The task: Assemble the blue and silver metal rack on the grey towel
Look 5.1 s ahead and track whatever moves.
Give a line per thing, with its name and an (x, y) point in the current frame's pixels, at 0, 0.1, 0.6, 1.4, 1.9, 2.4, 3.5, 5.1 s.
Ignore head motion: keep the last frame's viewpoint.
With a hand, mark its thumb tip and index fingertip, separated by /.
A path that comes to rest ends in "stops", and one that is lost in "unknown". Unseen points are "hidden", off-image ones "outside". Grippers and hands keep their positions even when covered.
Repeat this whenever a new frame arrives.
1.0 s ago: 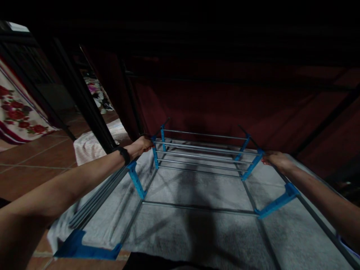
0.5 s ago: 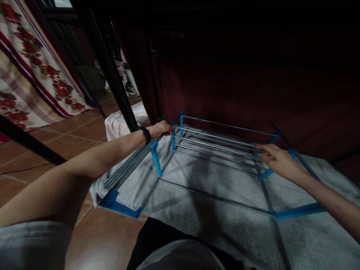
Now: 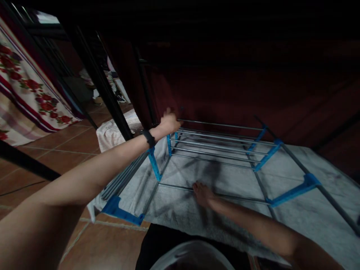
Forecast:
silver metal rod: (213, 194) (213, 193) (205, 188) (213, 190) (214, 190) (214, 190) (217, 191) (217, 192)
right hand: (197, 193)/(193, 190) (197, 193)/(192, 190) (200, 191)/(193, 188) (195, 189)/(193, 185) (195, 189)/(192, 186) (195, 189)/(192, 186) (198, 190)/(198, 187) (237, 233)/(233, 215)

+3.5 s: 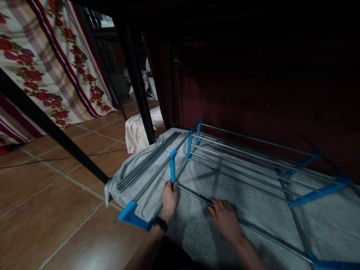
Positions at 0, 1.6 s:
left hand: (175, 184)/(174, 182) (185, 205)/(195, 194)
right hand: (212, 209)/(211, 204) outside/(253, 259)

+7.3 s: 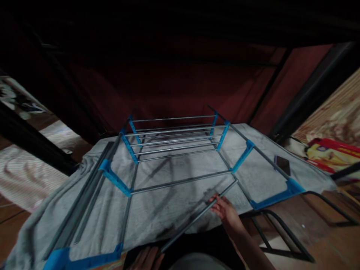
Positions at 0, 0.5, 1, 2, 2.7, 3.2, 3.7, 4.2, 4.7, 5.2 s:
silver metal rod: (200, 215) (192, 229) (191, 227) (192, 229) (185, 231) (197, 230) (203, 230) (202, 231) (201, 230) (204, 227)
right hand: (216, 198)/(215, 198) (226, 207)/(225, 208) (226, 209)/(225, 211) (243, 217)/(241, 220) (259, 217)/(255, 204) unknown

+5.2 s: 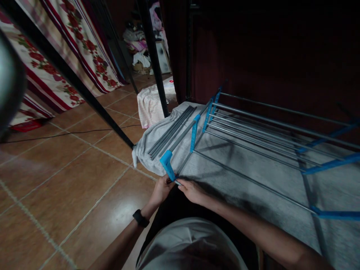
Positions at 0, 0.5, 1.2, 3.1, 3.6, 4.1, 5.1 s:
blue and silver metal rack: (247, 157) (248, 158) (248, 158) (245, 151) (244, 150) stops
silver metal rod: (249, 178) (249, 178) (249, 178) (249, 178) (240, 164) (238, 163) (236, 163)
silver metal rod: (239, 221) (242, 223) (245, 227) (228, 203) stops
left hand: (176, 182)/(178, 177) (176, 184)/(179, 183) (177, 185)/(179, 184) unknown
right hand: (179, 187)/(174, 182) (182, 188)/(176, 182) (184, 189)/(179, 186) (323, 223)/(329, 215) unknown

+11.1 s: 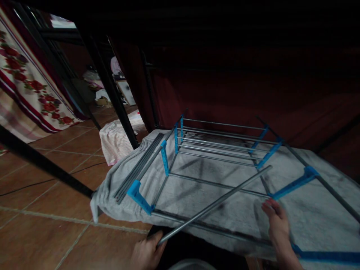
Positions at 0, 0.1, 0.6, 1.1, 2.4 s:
silver metal rod: (215, 204) (221, 205) (222, 208) (225, 201) (228, 210)
left hand: (162, 240)/(164, 245) (166, 235)/(169, 238) (183, 208)/(185, 208) (184, 197)/(188, 197) (184, 197)/(187, 198)
right hand: (264, 206)/(270, 202) (261, 208)/(263, 203) (260, 209)/(259, 205) (251, 213)/(248, 211) (215, 208)/(210, 204)

